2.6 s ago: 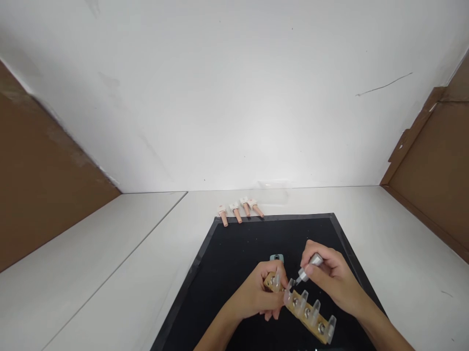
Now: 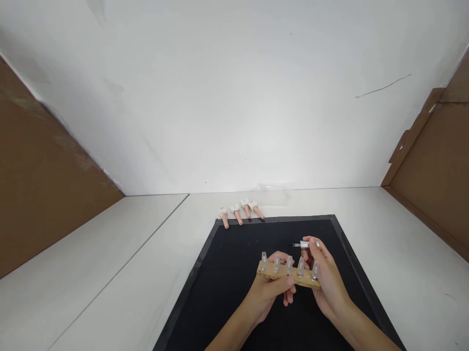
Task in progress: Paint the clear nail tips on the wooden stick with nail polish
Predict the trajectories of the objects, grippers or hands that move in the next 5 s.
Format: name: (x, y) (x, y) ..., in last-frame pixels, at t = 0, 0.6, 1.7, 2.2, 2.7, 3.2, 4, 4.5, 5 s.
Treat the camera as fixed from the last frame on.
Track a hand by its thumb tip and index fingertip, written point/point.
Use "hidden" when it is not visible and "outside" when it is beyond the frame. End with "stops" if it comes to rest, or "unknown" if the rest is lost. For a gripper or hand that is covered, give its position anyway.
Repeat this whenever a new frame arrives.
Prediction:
wooden stick with clear nail tips: (289, 274) (263, 262) (253, 262) (250, 262) (251, 261) (251, 262) (252, 261) (251, 261) (272, 282)
silver-capped nail polish brush: (308, 245) (294, 249) hidden (286, 245) (287, 246) (287, 245) (286, 247) (289, 245) (321, 243)
left hand: (296, 278)/(289, 266) (267, 254)/(262, 260) (254, 253)/(253, 260) (252, 252)/(250, 257) (254, 253)/(251, 258) (255, 253)/(251, 258) (255, 253)/(252, 257) (253, 253)/(250, 258) (281, 279)/(271, 278)
right hand: (310, 235)/(303, 241) (288, 250)/(286, 249) (270, 258)/(272, 266) (277, 249)/(275, 252) (278, 250)/(275, 252) (279, 251)/(275, 251) (278, 252)/(274, 255) (279, 251)/(283, 257) (320, 243)/(309, 239)

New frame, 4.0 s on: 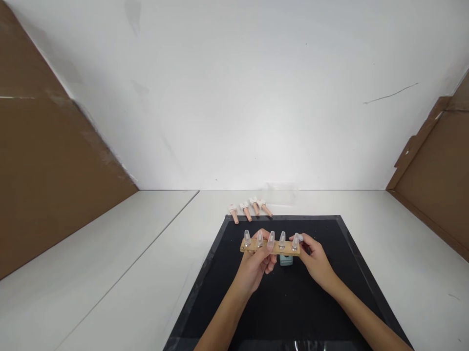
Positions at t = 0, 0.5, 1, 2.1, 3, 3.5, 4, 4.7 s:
wooden stick with clear nail tips: (270, 247) (270, 247) (289, 265) (297, 271) (299, 272) stops
silver-capped nail polish brush: (298, 238) (301, 236) (334, 232) (323, 247) (321, 247) (322, 251) (317, 257) (319, 242)
left hand: (274, 239)/(269, 245) (274, 239)/(268, 245) (298, 261)/(287, 264) (306, 275)/(296, 271) (307, 278)/(297, 272) (307, 281)/(300, 275) (307, 281)/(299, 277) (302, 282)/(300, 276)
right hand: (291, 242)/(287, 245) (293, 240)/(295, 247) (334, 232)/(323, 229) (320, 247)/(312, 251) (317, 249)/(309, 253) (313, 251)/(311, 259) (309, 257)/(313, 266) (312, 241)/(317, 255)

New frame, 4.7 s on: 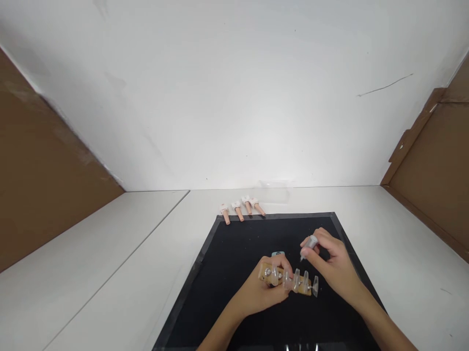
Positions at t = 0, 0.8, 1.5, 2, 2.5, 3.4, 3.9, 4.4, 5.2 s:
silver-capped nail polish brush: (309, 246) (316, 245) (310, 261) (310, 261) (310, 261) (311, 261) (311, 253) (317, 249) (311, 264)
left hand: (291, 290)/(289, 282) (294, 284)/(285, 277) (288, 271)/(281, 271) (287, 272)/(281, 273) (287, 272)/(280, 274) (288, 274)/(280, 274) stops
right hand: (301, 245)/(307, 259) (317, 243)/(308, 247) (309, 262)/(298, 268) (307, 263)/(301, 264) (305, 259)/(301, 264) (306, 258)/(303, 264) (307, 249)/(306, 256) (312, 245)/(308, 254) (307, 257)/(304, 265)

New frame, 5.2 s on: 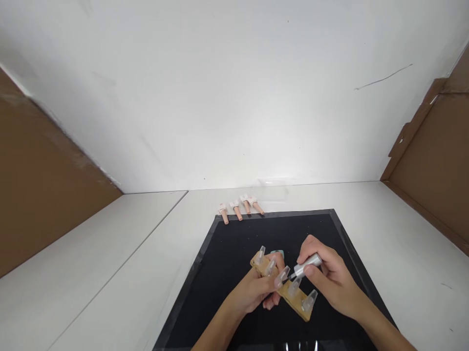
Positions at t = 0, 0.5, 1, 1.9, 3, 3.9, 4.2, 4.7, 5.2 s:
wooden stick with clear nail tips: (281, 286) (286, 288) (289, 290) (291, 287) (289, 285) (283, 282) (283, 284) (286, 279) (289, 279)
silver-capped nail polish brush: (307, 265) (308, 258) (313, 249) (312, 256) (310, 247) (308, 253) (308, 253) (313, 254) (308, 254)
left hand: (284, 279)/(278, 279) (289, 285)/(283, 282) (296, 291)/(287, 284) (291, 294)/(289, 283) (292, 293)/(287, 284) (289, 284)/(281, 281) (290, 286)/(281, 281) (296, 284)/(284, 278) (292, 286)/(286, 278)
right hand: (303, 259)/(301, 266) (303, 249)/(302, 262) (304, 242)/(309, 257) (302, 248)/(309, 264) (304, 242)/(308, 254) (307, 242)/(304, 253) (307, 244)/(304, 255) (304, 248)/(305, 261) (302, 251)/(305, 264)

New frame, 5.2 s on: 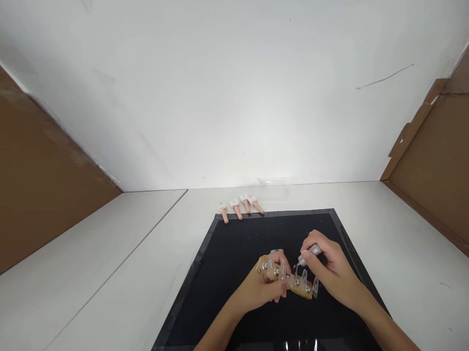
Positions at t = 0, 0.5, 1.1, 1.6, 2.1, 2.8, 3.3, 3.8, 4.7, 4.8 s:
silver-capped nail polish brush: (309, 254) (308, 266) (311, 260) (307, 262) (313, 254) (311, 260) (307, 260) (313, 260) (311, 259) (315, 259)
right hand: (302, 251)/(306, 264) (300, 256)/(305, 270) (302, 253)/(306, 268) (299, 256)/(307, 273) (303, 249)/(309, 265) (300, 254)/(309, 270) (299, 253)/(308, 269) (304, 260)/(304, 268) (307, 261)/(303, 266) (311, 259)/(305, 263)

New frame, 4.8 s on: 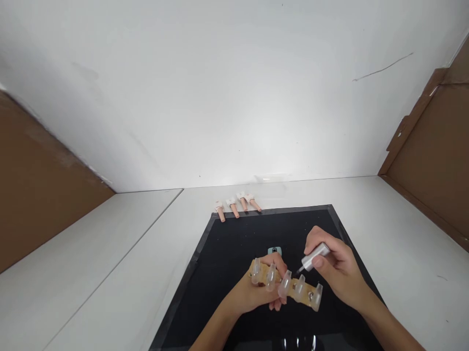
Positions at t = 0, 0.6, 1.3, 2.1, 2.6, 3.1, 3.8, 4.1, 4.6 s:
wooden stick with clear nail tips: (286, 287) (291, 293) (291, 291) (290, 290) (290, 289) (288, 287) (287, 287) (285, 289) (280, 272)
silver-capped nail polish brush: (314, 256) (313, 249) (311, 256) (311, 258) (305, 274) (306, 258) (305, 270) (308, 271) (317, 245)
left hand: (286, 291)/(282, 282) (293, 299)/(283, 290) (295, 308)/(286, 290) (289, 304)/(286, 290) (293, 303)/(284, 287) (294, 293)/(284, 285) (296, 296)/(282, 285) (295, 293)/(281, 285) (285, 270)/(278, 274)
right hand: (310, 257)/(303, 261) (306, 248)/(306, 260) (301, 251)/(305, 265) (300, 252)/(306, 267) (296, 264)/(304, 279) (299, 248)/(305, 265) (297, 259)/(302, 274) (300, 262)/(301, 271) (316, 249)/(310, 253)

